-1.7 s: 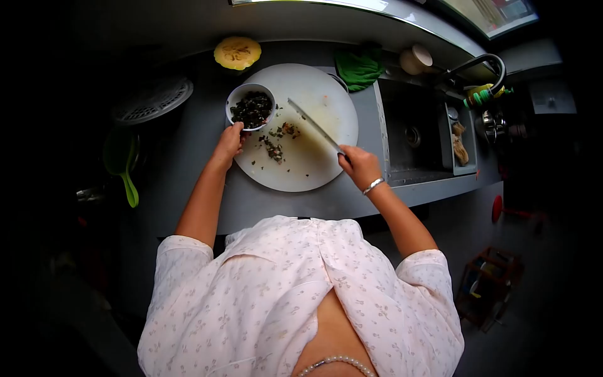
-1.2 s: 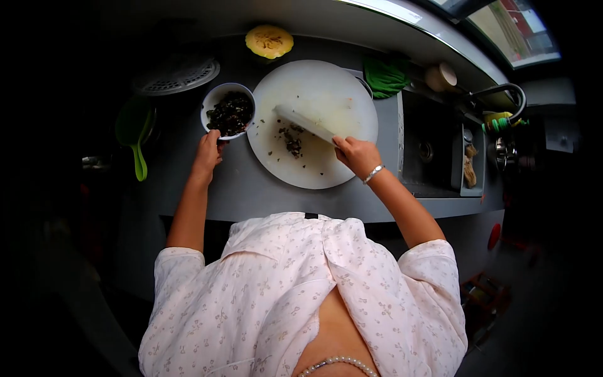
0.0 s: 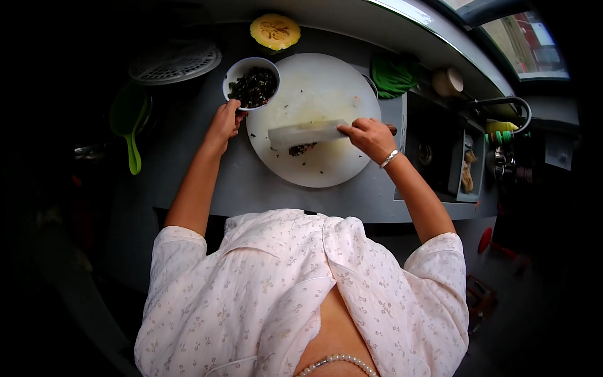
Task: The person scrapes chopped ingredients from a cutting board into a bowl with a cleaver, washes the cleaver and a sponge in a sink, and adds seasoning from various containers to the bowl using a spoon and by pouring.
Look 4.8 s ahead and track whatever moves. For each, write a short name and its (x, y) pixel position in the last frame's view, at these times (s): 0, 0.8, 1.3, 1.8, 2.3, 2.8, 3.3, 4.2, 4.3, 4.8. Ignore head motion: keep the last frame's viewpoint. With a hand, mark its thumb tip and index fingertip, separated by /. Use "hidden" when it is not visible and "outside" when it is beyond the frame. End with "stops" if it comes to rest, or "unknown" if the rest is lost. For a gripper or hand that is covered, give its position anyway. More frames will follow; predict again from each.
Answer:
small white bowl: (252, 84) (242, 85) (254, 90) (274, 85) stops
cleaver with wooden handle: (313, 133) (292, 129) (318, 151) (347, 100) (325, 157) (358, 121) (338, 126) (333, 175) (329, 173) (317, 154)
pile of dark chopped ingredients: (301, 149) (306, 149) (306, 149) (306, 149) (306, 149) (306, 149) (306, 149) (306, 150) (306, 150) (304, 133)
left hand: (238, 101)/(243, 116) (229, 104)/(233, 119) (242, 107)/(245, 120) (264, 101)/(268, 114) (266, 104)/(270, 116) (266, 101)/(275, 122) (264, 142)/(271, 145) (306, 162)/(293, 136) (311, 162)/(297, 136) (320, 155)/(306, 130)
right hand: (353, 136)/(341, 131) (331, 125)/(318, 121) (355, 138)/(340, 136) (382, 118)/(373, 109) (360, 166)/(349, 158) (383, 147)/(381, 141) (368, 148)/(364, 143) (338, 197)/(334, 204) (332, 195)/(328, 202) (315, 189)/(315, 200)

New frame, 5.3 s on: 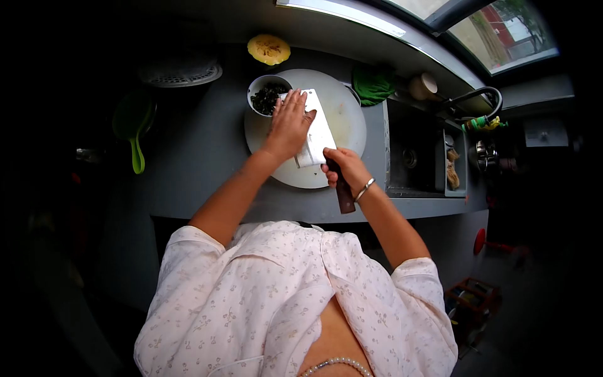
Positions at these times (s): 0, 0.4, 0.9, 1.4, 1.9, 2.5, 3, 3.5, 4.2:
cleaver with wooden handle: (318, 135) (313, 115) (306, 112) (315, 116) (319, 120) (366, 140) (352, 131) (365, 165) (318, 159)
pile of dark chopped ingredients: (295, 116) (292, 95) (282, 95) (279, 96) hidden hidden hidden hidden hidden
left hand: (308, 111)/(302, 93) (295, 110)/(308, 102) (284, 107)/(293, 97) (279, 100)/(282, 85) (279, 91)/(283, 81) (276, 90)/(277, 85) (276, 91)/(277, 88) (282, 118)/(283, 116) (271, 133)/(274, 131)
right hand: (326, 149)/(328, 158) (332, 118)/(332, 127) (327, 115)/(330, 126) (344, 120)/(347, 133) (346, 126)/(349, 139) (376, 162)/(374, 173) (359, 150)/(363, 155) (368, 188)/(364, 198) (327, 181)/(326, 191)

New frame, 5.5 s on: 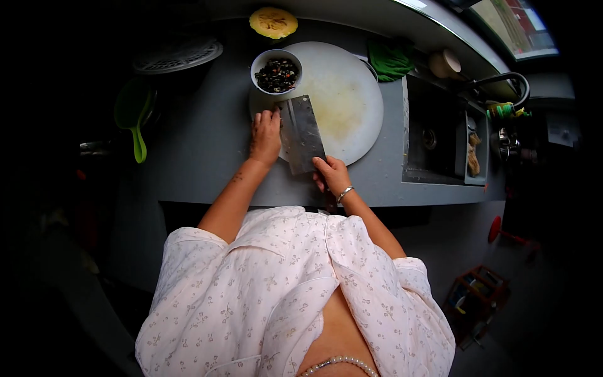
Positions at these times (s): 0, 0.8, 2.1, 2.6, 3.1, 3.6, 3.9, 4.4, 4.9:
cleaver with wooden handle: (302, 139) (325, 101) (328, 71) (361, 90) (344, 104) (309, 101) (314, 87) (309, 96) (320, 94)
left hand: (277, 124)/(278, 108) (276, 94)/(298, 79) (284, 88)/(306, 75) (243, 43)/(278, 50) (236, 44)/(276, 50) (243, 48)/(277, 43) (250, 55)/(286, 50) (231, 59)/(277, 49) (251, 83)/(275, 63)
right hand: (315, 159)/(317, 170) (350, 121)/(351, 132) (344, 92)/(343, 105) (371, 116)/(368, 127) (361, 152)/(362, 135) (331, 150)/(332, 129) (333, 131)/(336, 115) (341, 140)/(338, 120) (353, 137)/(350, 118)

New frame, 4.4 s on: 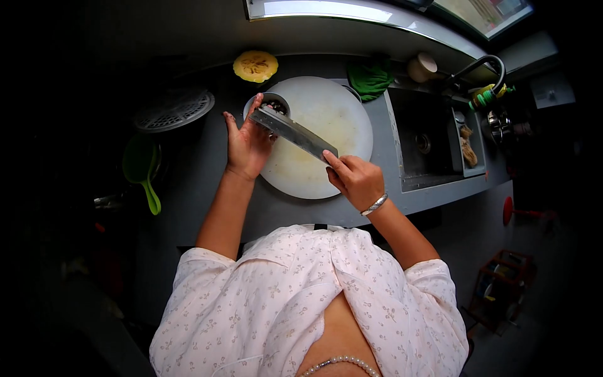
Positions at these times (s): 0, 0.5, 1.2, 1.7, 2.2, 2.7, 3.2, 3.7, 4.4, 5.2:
cleaver with wooden handle: (299, 136) (308, 132) (334, 138) (425, 174) (480, 209) (494, 190) (496, 169) (498, 160) (481, 147) (451, 118)
metal faucet lever: hidden hidden hidden hidden (489, 109) (477, 96) (465, 88) (460, 88) stops
left hand: (224, 113)/(262, 96) (246, 132)/(263, 110) (264, 110)/(264, 106) (282, 92)/(286, 104) (452, 146)/(449, 148) (475, 111)/(471, 102) (474, 100)/(470, 95) (436, 100)/(440, 100) (436, 107)/(439, 105) (466, 127)/(453, 117)
right hand: (334, 169)/(327, 153) (344, 164)/(337, 149) (363, 179)/(361, 163) (435, 200)/(428, 203) (482, 229)/(477, 231) (495, 210)/(492, 212) (501, 189)/(498, 191) (504, 178)/(502, 179) (488, 159)/(486, 162) (461, 133)/(458, 139)

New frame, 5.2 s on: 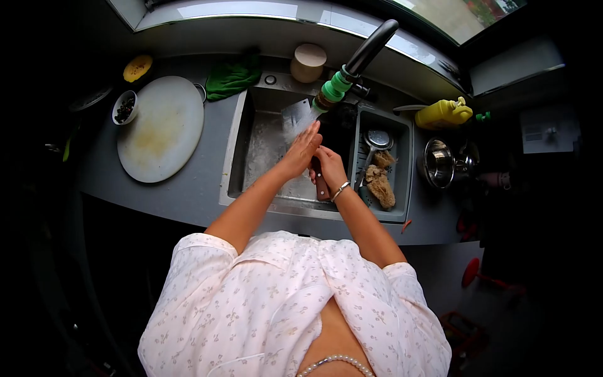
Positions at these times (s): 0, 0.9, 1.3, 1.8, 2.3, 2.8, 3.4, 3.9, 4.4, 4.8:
cleaver with wooden handle: (299, 123) (310, 125) (294, 129) (323, 150) (319, 144) (314, 136) (297, 146) (306, 136) (293, 138) (305, 145)
tan loofah sponge: (380, 187) (380, 187) (380, 187) (380, 187) (380, 187) (380, 187) (384, 190) (297, 156) (279, 151) (342, 122)
left hand: (318, 138)/(317, 124) (285, 117)/(287, 126) (289, 129)/(288, 120) (284, 109)/(289, 105) (298, 123)/(300, 112) (319, 145)/(312, 139) (305, 162)/(296, 150) (301, 178)/(300, 160) (286, 176)/(286, 165) (277, 175)/(290, 154)
right hand: (315, 146)/(309, 154) (318, 164)/(320, 150) (304, 169)/(305, 149) (323, 183)/(323, 171) (328, 180)/(324, 168) (321, 176)/(320, 165) (389, 195)/(390, 188) (305, 161)/(301, 150) (293, 155)/(284, 147) (349, 121)/(348, 115)

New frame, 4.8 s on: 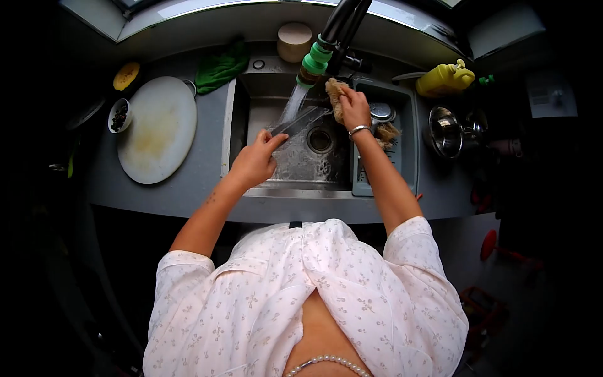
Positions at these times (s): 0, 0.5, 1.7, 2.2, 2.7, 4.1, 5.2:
cleaver with wooden handle: (297, 124) (283, 130) (293, 101) (293, 109) (260, 117) (192, 157) (190, 165)
tan loofah sponge: (335, 97) (298, 113) (360, 96) (339, 85) (391, 138) (362, 173) (362, 173)
left hand: (271, 159)/(282, 136) (267, 155)/(275, 147) (295, 106)/(292, 105) (288, 105)/(292, 107) (269, 146)/(265, 142) (196, 188)/(186, 179) (146, 206)/(148, 199)
right hand: (343, 95)/(341, 89) (307, 117)/(302, 112) (371, 94)/(368, 88) (354, 81)/(360, 69) (401, 140)/(402, 135) (232, 194)/(227, 183) (233, 235)/(229, 225)

